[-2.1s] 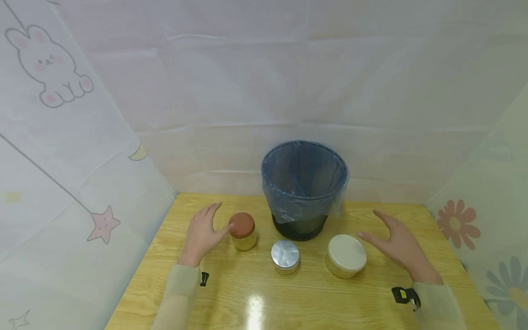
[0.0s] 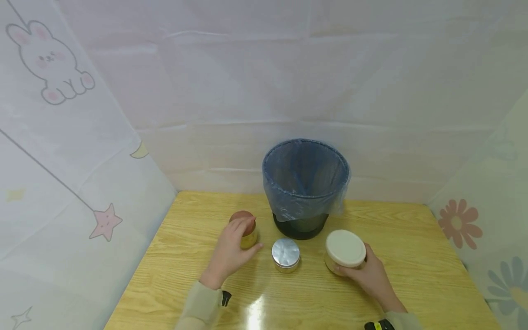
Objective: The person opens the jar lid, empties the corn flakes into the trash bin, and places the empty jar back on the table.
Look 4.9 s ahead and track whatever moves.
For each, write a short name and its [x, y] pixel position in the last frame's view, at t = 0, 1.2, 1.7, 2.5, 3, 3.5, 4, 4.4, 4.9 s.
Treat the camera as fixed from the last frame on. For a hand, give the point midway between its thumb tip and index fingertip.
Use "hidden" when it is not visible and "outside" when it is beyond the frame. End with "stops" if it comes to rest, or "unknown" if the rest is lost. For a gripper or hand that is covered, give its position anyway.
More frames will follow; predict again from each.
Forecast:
clear plastic jar: [342, 267] [322, 265] [311, 278] hidden hidden hidden hidden hidden hidden
cream round jar lid: [346, 247] [321, 244] [306, 254] [302, 263] [300, 259] [298, 253] [298, 251] stops
left hand: [264, 232] [295, 246] [307, 257] [310, 267] [308, 262] [306, 254] [306, 251] stops
right hand: [352, 254] [328, 252] [313, 260] [304, 267] [302, 263] [300, 260] [300, 257] stops

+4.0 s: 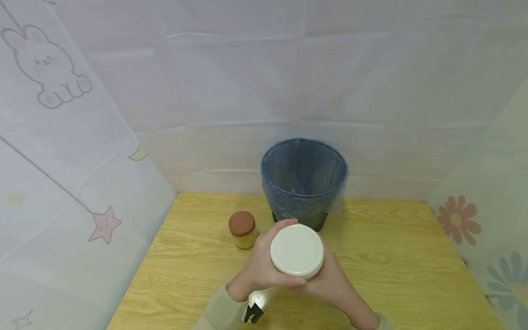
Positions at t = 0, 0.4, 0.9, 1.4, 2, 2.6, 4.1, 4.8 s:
cream round jar lid: [297, 250] [296, 248] [295, 247] [296, 245] [297, 240] [297, 238] [299, 243] [302, 242]
left hand: [305, 250] [304, 248] [305, 247] [305, 245] [308, 241] [307, 238] [302, 245] [303, 242]
right hand: [299, 257] [298, 256] [298, 255] [298, 253] [302, 248] [304, 245] [302, 251] [306, 248]

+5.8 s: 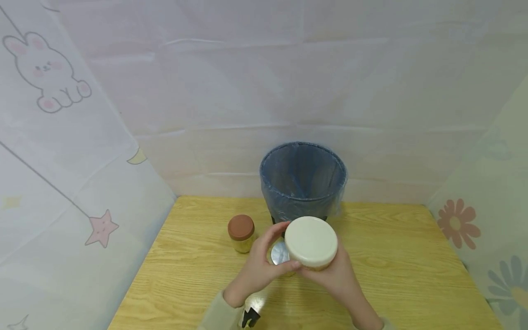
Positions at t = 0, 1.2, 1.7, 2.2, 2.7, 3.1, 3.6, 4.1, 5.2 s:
clear plastic jar: [314, 266] [315, 265] [310, 271] [307, 273] [305, 274] [313, 268] [318, 264] [316, 267] [311, 273]
cream round jar lid: [311, 240] [315, 240] [307, 245] [301, 250] [304, 248] [313, 243] [319, 239] [315, 242] [304, 251]
left hand: [301, 244] [298, 250] [303, 246] [306, 253] [303, 253] [303, 258] [302, 253] [302, 246] [308, 255]
right hand: [312, 249] [315, 247] [308, 253] [304, 258] [308, 256] [314, 250] [321, 248] [316, 250] [307, 259]

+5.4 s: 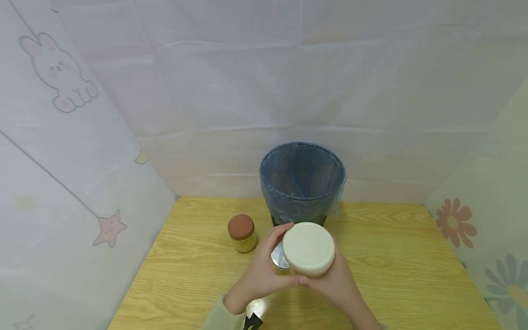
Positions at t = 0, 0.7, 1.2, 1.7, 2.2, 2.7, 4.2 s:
clear plastic jar: [309, 273] hidden hidden [309, 275] hidden hidden [319, 253]
cream round jar lid: [309, 247] [306, 250] [299, 256] [309, 249] [303, 254] [297, 261] [272, 247]
left hand: [305, 253] [304, 253] [308, 258] [303, 255] [305, 256] [309, 265] [286, 248]
right hand: [312, 254] [309, 257] [302, 264] [311, 257] [307, 260] [299, 268] [320, 253]

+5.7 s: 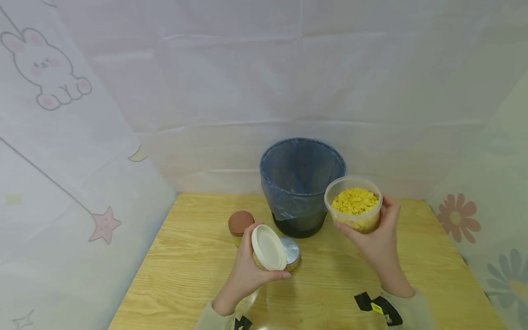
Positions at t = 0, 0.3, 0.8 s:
clear plastic jar: [355, 206] [356, 193] [353, 177]
right hand: [364, 210] [365, 194] [363, 180]

